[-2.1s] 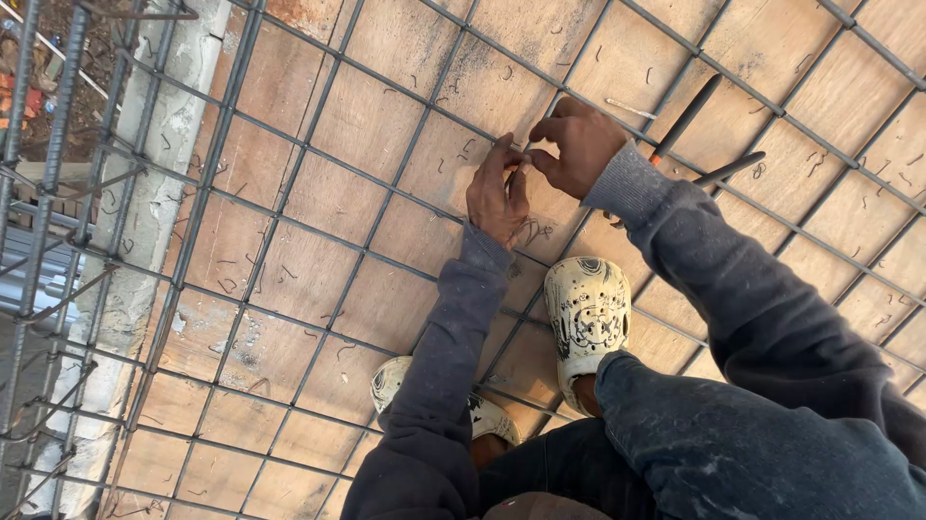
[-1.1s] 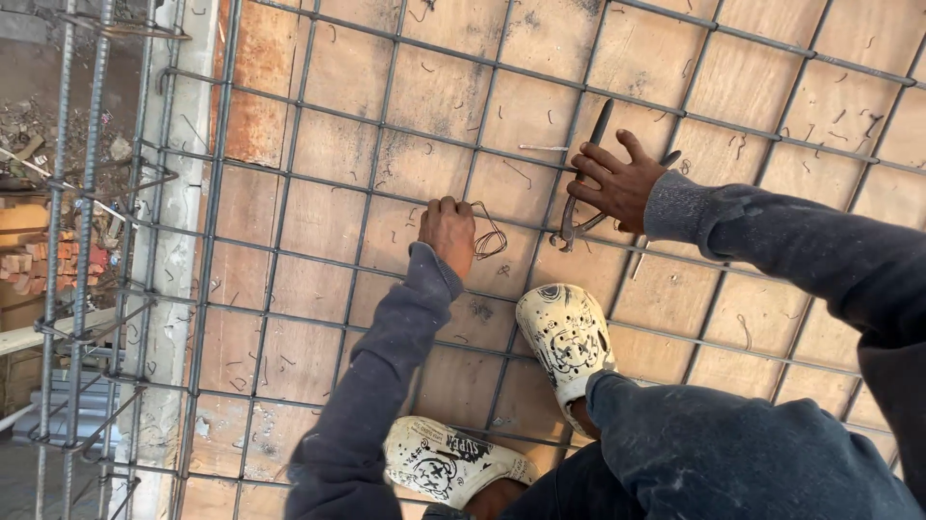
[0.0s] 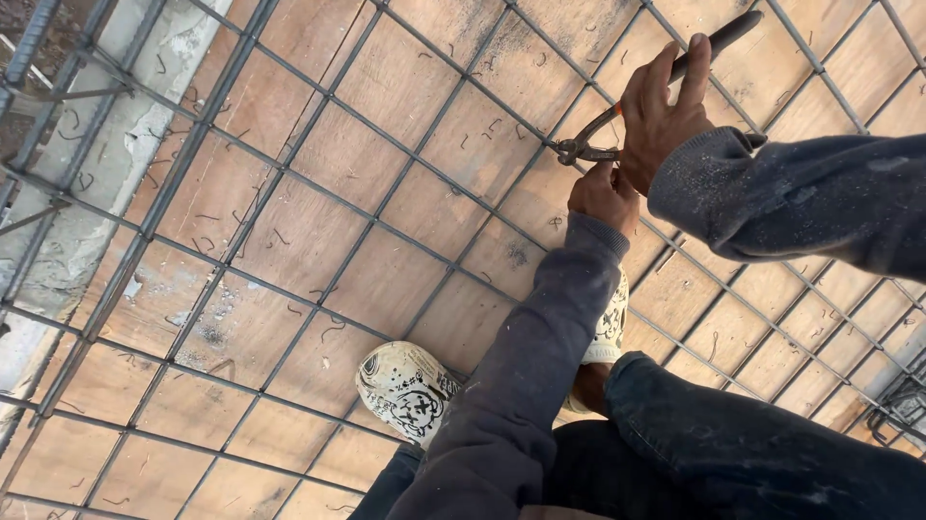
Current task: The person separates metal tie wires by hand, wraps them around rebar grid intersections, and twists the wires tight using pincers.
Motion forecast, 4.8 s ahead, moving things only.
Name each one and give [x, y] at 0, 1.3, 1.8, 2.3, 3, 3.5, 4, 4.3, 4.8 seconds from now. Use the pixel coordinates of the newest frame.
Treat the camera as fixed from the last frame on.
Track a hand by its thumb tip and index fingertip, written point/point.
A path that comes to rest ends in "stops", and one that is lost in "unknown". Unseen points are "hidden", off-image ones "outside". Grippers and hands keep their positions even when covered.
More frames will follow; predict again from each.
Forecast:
pincers with black and orange handles: [637, 118] [614, 138] [625, 107] [633, 127] [643, 152] [619, 191] [564, 147] [608, 133] [641, 97]
looped bundle of thin tie wire: [590, 170] hidden hidden hidden hidden [602, 192] [288, 146] [259, 313] [396, 311]
left hand: [631, 165]/[623, 168] [632, 144]/[629, 110] [666, 93]/[622, 63] [677, 108]/[636, 57] [678, 163]/[676, 121] [599, 164]/[532, 132] [301, 157]/[292, 162] [237, 304]/[245, 300] [330, 311]/[310, 276]
right hand: [647, 143]/[674, 103] [650, 173]/[660, 171] [621, 69]/[618, 27] unknown

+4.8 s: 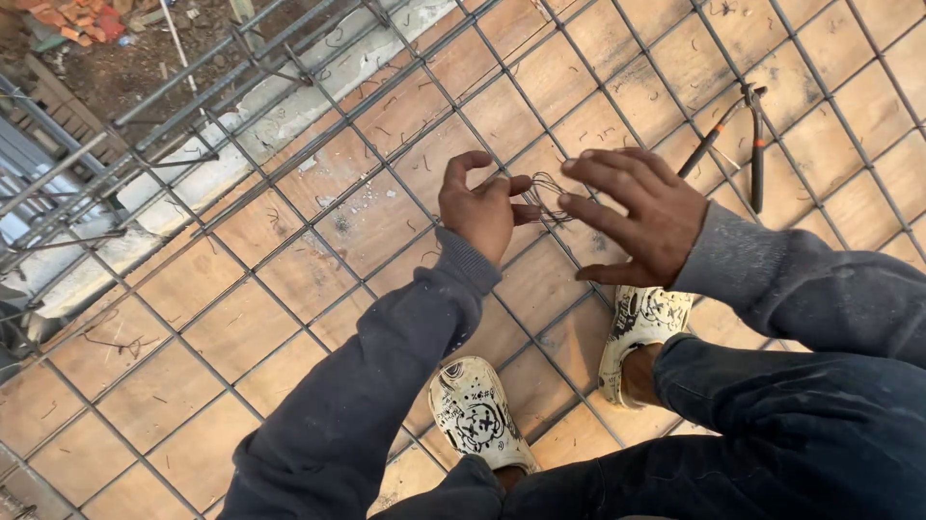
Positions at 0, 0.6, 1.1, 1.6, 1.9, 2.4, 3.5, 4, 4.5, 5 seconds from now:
looped bundle of thin tie wire: [547, 198] [721, 238] [649, 245] [620, 214] [591, 181] [571, 170] [558, 181] [561, 146] [554, 95] [574, 168]
left hand: [501, 179]/[490, 156] [633, 195]/[615, 230] [591, 195]/[584, 200] [583, 149]/[566, 141] [511, 153]/[514, 130] [514, 154]/[520, 136] [544, 141]/[541, 134] [557, 141]/[553, 131] [554, 120]/[553, 115] [552, 136]/[556, 133]
right hand: [586, 254]/[582, 176] [704, 275]/[703, 230] [628, 228]/[616, 206] [619, 158]/[611, 156] [598, 139]/[594, 145] [568, 140]/[561, 146] [559, 153]/[552, 161] [563, 127]/[567, 130] [552, 151]/[555, 158] [707, 141]/[756, 136]

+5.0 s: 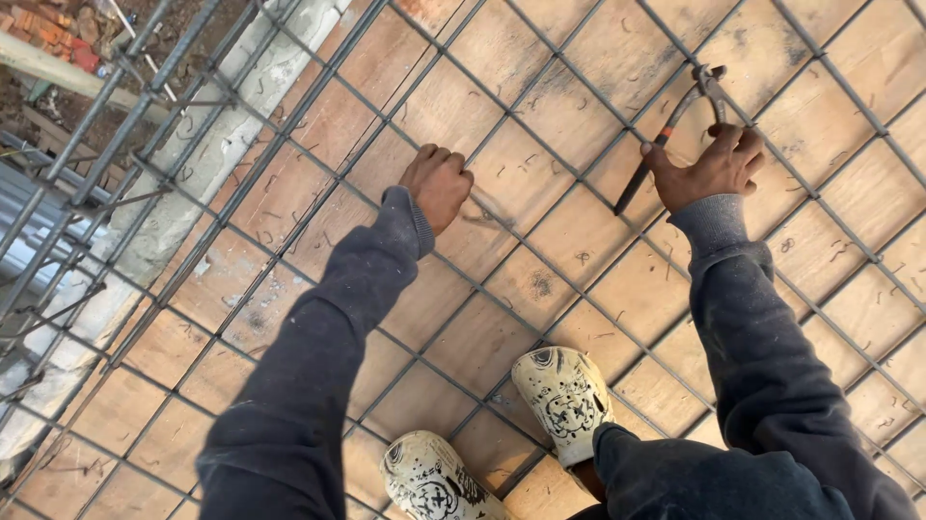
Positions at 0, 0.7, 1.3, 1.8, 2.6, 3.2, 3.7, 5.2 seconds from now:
pincers with black and orange handles: [692, 139] [723, 145] [545, 127] [546, 133] [550, 165] [540, 142] [553, 136] [568, 228]
looped bundle of thin tie wire: [485, 212] [490, 228] [498, 201] [514, 200] [467, 204] [459, 132] hidden [542, 183]
left hand: [453, 182]/[457, 175] [473, 194]/[454, 193] [509, 210]/[487, 190] [524, 195]/[496, 176] [442, 209]/[497, 163] [448, 145]/[465, 162] [491, 132]/[500, 148] [546, 222]/[524, 207]
right hand: [638, 152]/[699, 134] [709, 176]/[732, 164] [543, 159]/[563, 119] [538, 163]/[551, 118] [524, 200]/[558, 203] [540, 178]/[536, 126] [558, 206]/[550, 143] [585, 284]/[597, 300]

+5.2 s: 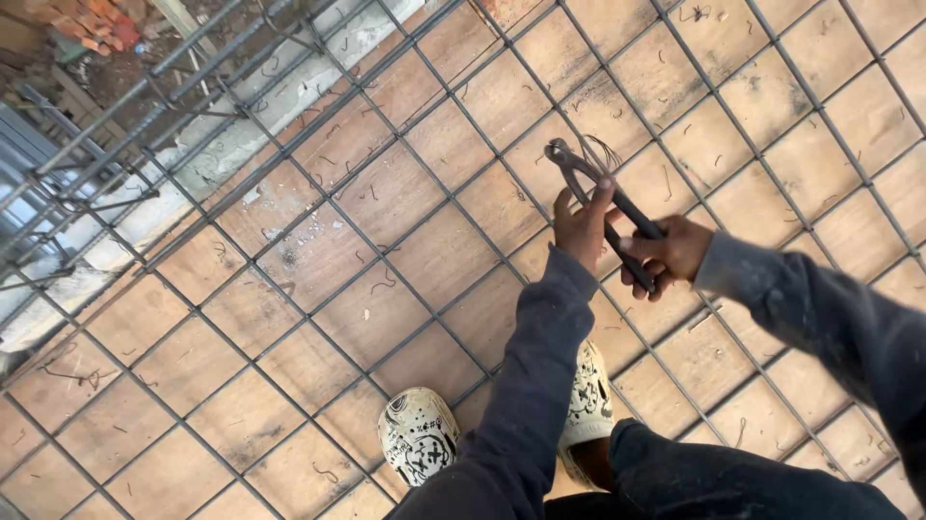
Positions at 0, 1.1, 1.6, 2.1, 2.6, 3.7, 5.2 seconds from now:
pincers with black and orange handles: [605, 211] [791, 239] stops
looped bundle of thin tie wire: [596, 155] [638, 276] [596, 278] [627, 274] [601, 267] [595, 257] [684, 357]
left hand: [596, 185]/[573, 179] [631, 279]/[630, 261] [572, 257]/[574, 272] [607, 270]/[600, 273] [574, 276]/[579, 263] [586, 260]/[576, 230] [624, 285]/[624, 282]
right hand: [622, 247]/[628, 268] [655, 287]/[671, 255] [644, 307]/[633, 296] [642, 293]/[634, 279] [630, 282]/[619, 271] [625, 262]/[619, 253] [644, 295]/[627, 299]

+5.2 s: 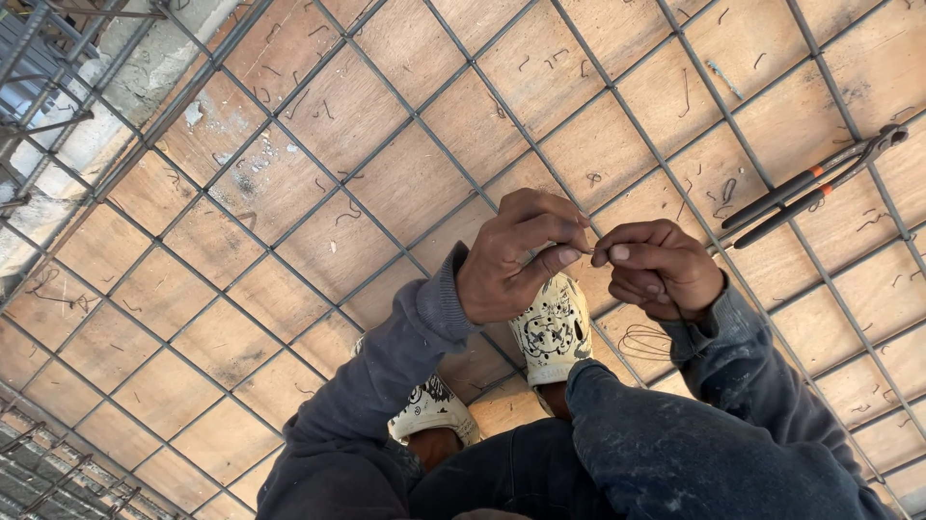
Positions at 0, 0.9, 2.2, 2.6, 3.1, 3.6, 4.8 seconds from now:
looped bundle of thin tie wire: [644, 329] [666, 221] [469, 250] outside [232, 290] [268, 255] [240, 300]
left hand: [576, 248]/[579, 243] [609, 235]/[621, 239] [446, 260]/[424, 285] outside/[12, 351] [174, 332]/[170, 331] [247, 296]/[227, 294] [224, 301]/[204, 294]
right hand: [617, 250]/[597, 255] [717, 244]/[710, 224] [512, 245]/[491, 235] [85, 348]/[46, 346] [245, 275]/[250, 274] [242, 251]/[246, 252] [248, 298]/[243, 287]

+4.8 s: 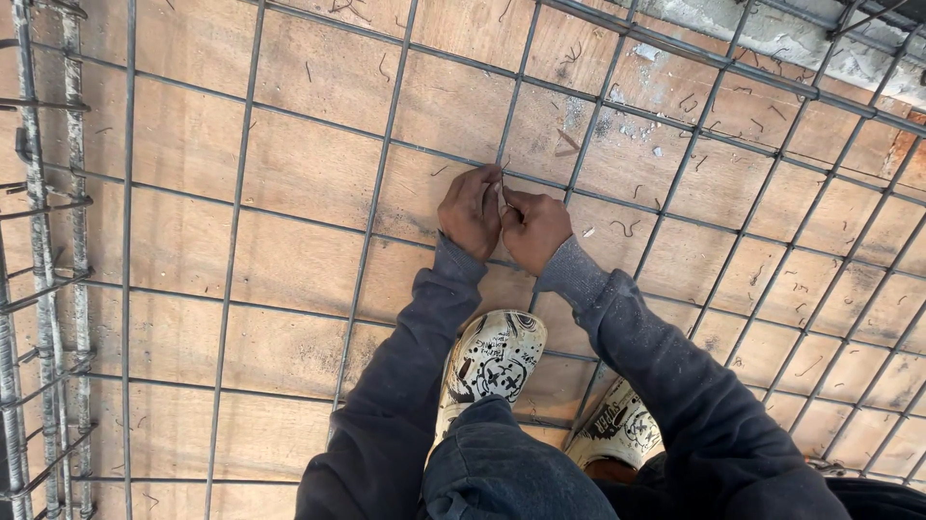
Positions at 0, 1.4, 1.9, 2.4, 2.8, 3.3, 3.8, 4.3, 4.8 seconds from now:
pincers with black and orange handles: [796, 463] [796, 463] [796, 463] [796, 463] [796, 463] [783, 449] [869, 310] [593, 145] [594, 145]
looped bundle of thin tie wire: [501, 199] [549, 160] [562, 133] [566, 174] [569, 207] [569, 207] [542, 199] [568, 196] [580, 195]
left hand: [490, 185]/[493, 166] [506, 161]/[510, 152] [499, 190]/[486, 177] [493, 173]/[497, 162] [489, 173]/[477, 151] [597, 264]/[590, 250] [550, 215]/[515, 195] [536, 193]/[533, 191] [551, 183]/[544, 185]
right hand: [511, 207]/[505, 190] [484, 183]/[490, 190] [506, 174]/[500, 152] [493, 216]/[499, 204] [718, 422]/[716, 414] [735, 469]/[739, 468] [909, 398]/[898, 344] [610, 174]/[623, 135] [604, 173]/[623, 133]

